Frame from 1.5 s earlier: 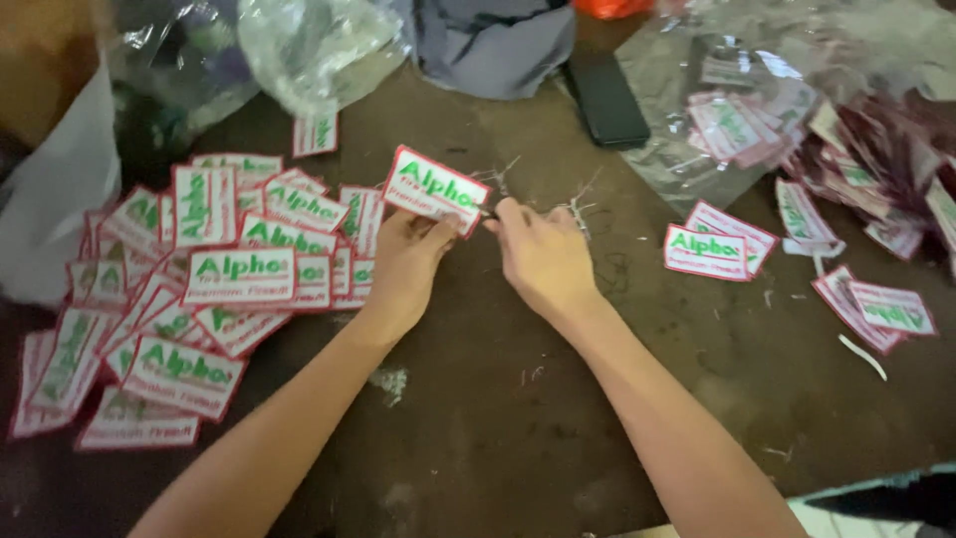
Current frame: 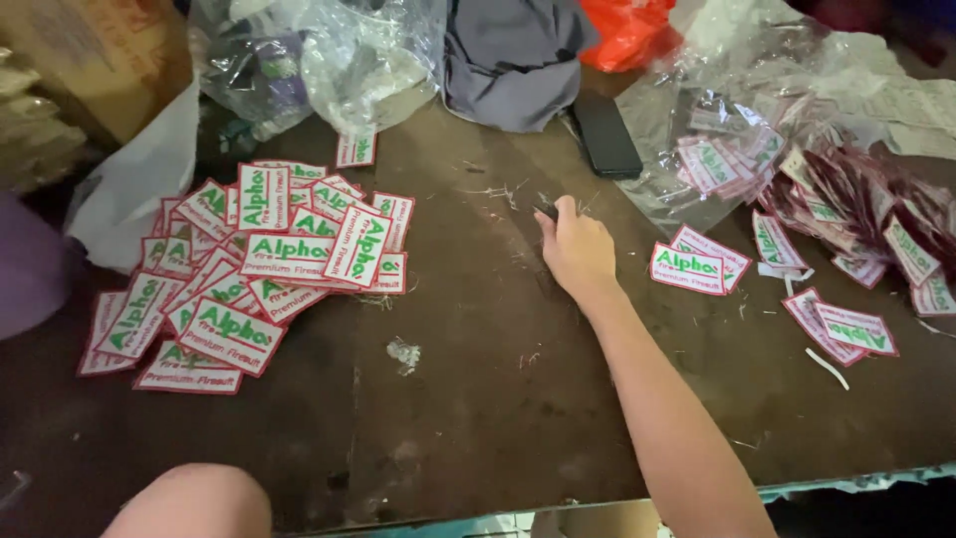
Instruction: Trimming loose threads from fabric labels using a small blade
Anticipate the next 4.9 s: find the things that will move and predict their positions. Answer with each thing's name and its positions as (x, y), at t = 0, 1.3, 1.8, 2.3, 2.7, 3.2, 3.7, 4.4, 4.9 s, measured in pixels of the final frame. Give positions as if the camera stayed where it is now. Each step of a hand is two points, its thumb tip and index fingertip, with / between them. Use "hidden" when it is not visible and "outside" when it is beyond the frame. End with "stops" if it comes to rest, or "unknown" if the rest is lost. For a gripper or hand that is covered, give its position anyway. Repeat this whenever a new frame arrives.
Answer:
red-bordered Alpha fabric label: (689, 269) (689, 269) (689, 269) (689, 269) (689, 269) (689, 269) (709, 250) (521, 254) (505, 231)
left hand: (462, 233)/(381, 87) (415, 247)/(410, 208) (472, 229)/(481, 198) (385, 195)/(399, 172) (528, 85)/(547, 69) (651, 63)/(682, 57) (679, 249)/(671, 239) (496, 249)/(495, 244) (484, 236)/(488, 230)
right hand: (540, 219)/(562, 218) (543, 226)/(564, 225) (544, 216)/(563, 220) (546, 216)/(565, 220) (544, 219)/(562, 217) (541, 222)/(563, 219) (530, 221)/(555, 216) (521, 228)/(551, 193) (536, 217)/(565, 193)

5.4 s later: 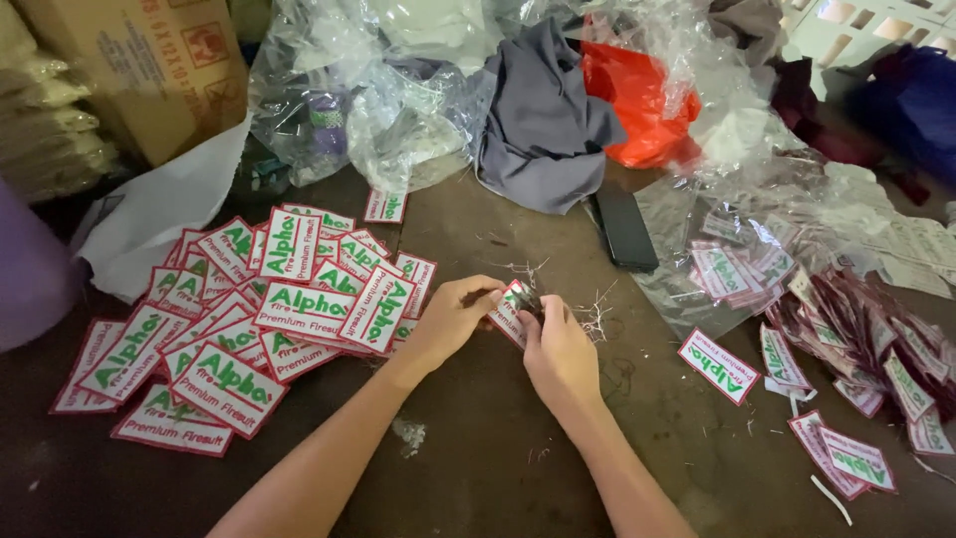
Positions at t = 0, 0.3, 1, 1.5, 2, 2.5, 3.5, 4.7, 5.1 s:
red-bordered Alpha fabric label: (518, 315) (519, 315) (518, 319) (518, 306) (519, 311) (517, 307) (507, 301) (515, 280) (525, 282)
left hand: (500, 295)/(508, 290) (501, 297)/(511, 290) (505, 303)/(516, 296) (499, 291)/(506, 286) (505, 297)/(517, 286) (497, 292)/(509, 280) (485, 281)/(495, 273) (484, 280)/(497, 265) (496, 285)/(511, 268)

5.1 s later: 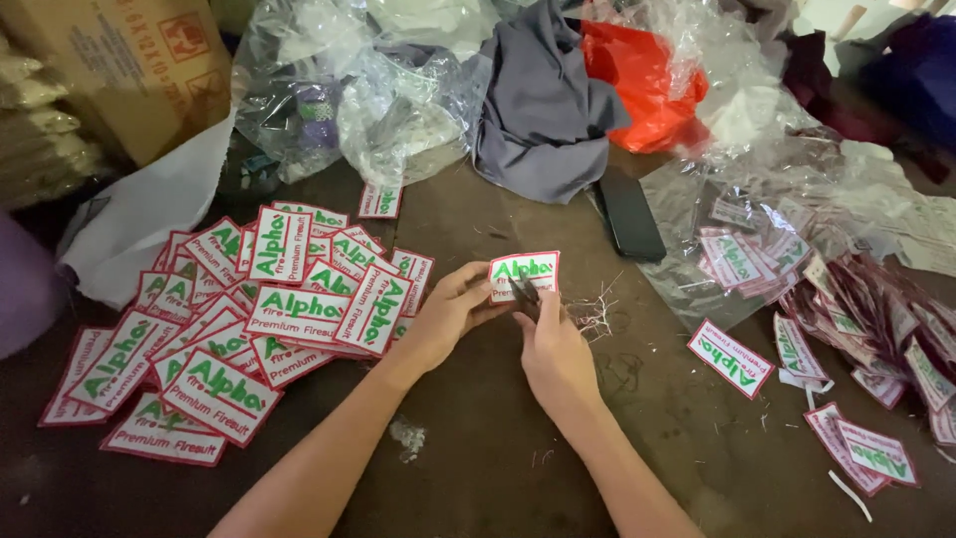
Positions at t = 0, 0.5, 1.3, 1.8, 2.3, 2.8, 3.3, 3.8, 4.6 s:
red-bordered Alpha fabric label: (524, 278) (530, 274) (521, 266) (535, 289) stops
left hand: (494, 281)/(509, 263) (500, 282)/(509, 271) (487, 269)/(496, 260) (495, 275)/(505, 270) (508, 294)/(513, 274) (510, 296)/(518, 277) (507, 298)/(520, 288) (506, 298)/(517, 280) (515, 305)/(519, 285)
right hand: (518, 318)/(535, 298) (526, 313)/(542, 305) (521, 316)/(543, 313) (517, 313)/(536, 314) (529, 309)/(544, 302) (527, 310)/(541, 309) (536, 308)/(543, 322) (546, 303)/(552, 315) (527, 308)/(545, 308)

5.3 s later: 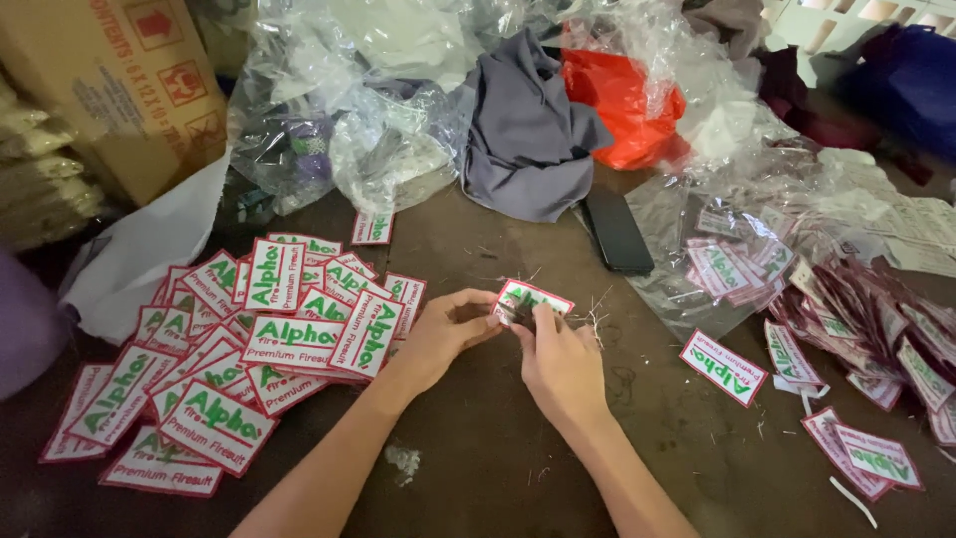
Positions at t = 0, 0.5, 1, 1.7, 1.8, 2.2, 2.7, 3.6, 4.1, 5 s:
red-bordered Alpha fabric label: (532, 308) (529, 307) (523, 304) (528, 303) (530, 305) (536, 311) (532, 308) (522, 282) stops
small dark thread snips: (524, 315) (525, 310) (515, 315) (570, 315) (574, 319) (581, 318) (576, 319) (520, 351) (524, 351) (538, 331)
left hand: (503, 321)/(504, 299) (500, 315)/(503, 297) (493, 313)/(496, 291) (491, 313)/(496, 286) (499, 314)/(502, 284) (510, 325)/(505, 290) (497, 307)/(505, 303) (505, 313)/(503, 308) (510, 318)/(507, 310) (509, 324)/(504, 319)
right hand: (514, 328)/(534, 323) (526, 325)/(535, 325) (511, 334)/(528, 327) (537, 313)/(551, 314) (535, 308)/(542, 310) (544, 307)/(552, 303) (542, 303)/(548, 323) (520, 337)/(516, 322) (534, 342)/(520, 328) (516, 325)/(525, 338)

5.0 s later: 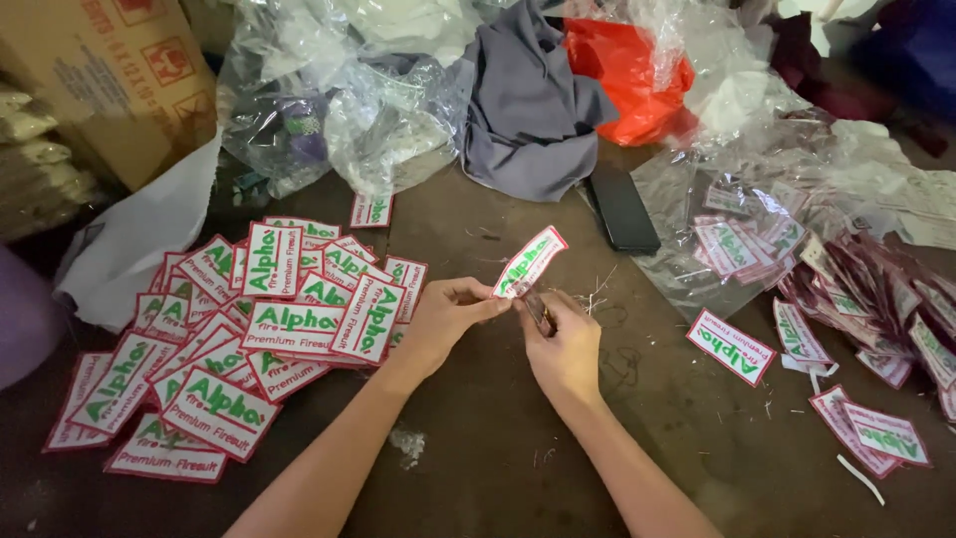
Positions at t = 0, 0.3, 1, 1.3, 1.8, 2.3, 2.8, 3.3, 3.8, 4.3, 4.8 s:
red-bordered Alpha fabric label: (530, 263) (529, 266) (527, 260) (519, 256) (524, 260) (514, 257) (518, 270) (530, 278) (503, 272) stops
small dark thread snips: (539, 312) (546, 310) (548, 313) (537, 311) (552, 307) (549, 319) (541, 312) (592, 287) (567, 291) (533, 293) (529, 294)
left hand: (510, 305)/(505, 300) (507, 303)/(502, 298) (506, 298)/(501, 300) (508, 300)/(505, 298) (507, 298)/(500, 300) (507, 301)/(499, 300) (510, 310)/(503, 308) (507, 300)/(508, 293) (500, 286)/(511, 283) (489, 283)/(498, 277) (503, 292)/(507, 291)
right hand: (518, 307)/(526, 319) (531, 309)/(541, 324) (523, 302)/(537, 295) (518, 303)/(521, 301) (560, 302)/(545, 298) (516, 300)/(521, 284) (526, 300)/(518, 304) (555, 274)/(555, 268) (535, 290)/(569, 276) (528, 304)/(543, 294) (525, 305)/(540, 298)

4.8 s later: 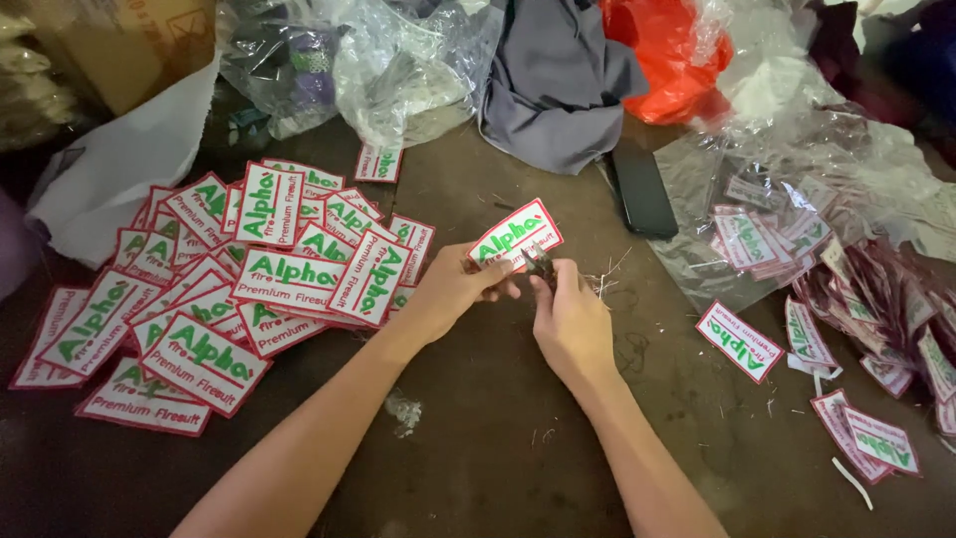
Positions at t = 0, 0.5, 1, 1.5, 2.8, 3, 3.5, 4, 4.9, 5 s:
red-bordered Alpha fabric label: (515, 238) (515, 237) (523, 238) (525, 235) (529, 242) (528, 244) (528, 245) (525, 237) (504, 258) (490, 256)
small dark thread snips: (541, 269) (533, 270) (534, 270) (526, 269) (523, 270) (526, 269) (522, 269) (524, 268) (538, 268) (540, 271)
left hand: (517, 264)/(519, 263) (511, 261)/(513, 262) (511, 258)/(511, 252) (502, 255)/(500, 270) (497, 256)/(500, 269) (494, 256)/(497, 271) (496, 255)/(497, 271) (499, 254)/(506, 255) (492, 242)/(502, 243) (489, 229)/(499, 229)
right hand: (535, 280)/(552, 274) (534, 285)/(548, 281) (522, 283)/(544, 281) (516, 287)/(541, 289) (520, 287)/(536, 284) (525, 285)/(536, 285) (526, 285)/(534, 284) (518, 288)/(536, 285) (524, 284)/(550, 279) (522, 283)/(543, 281)

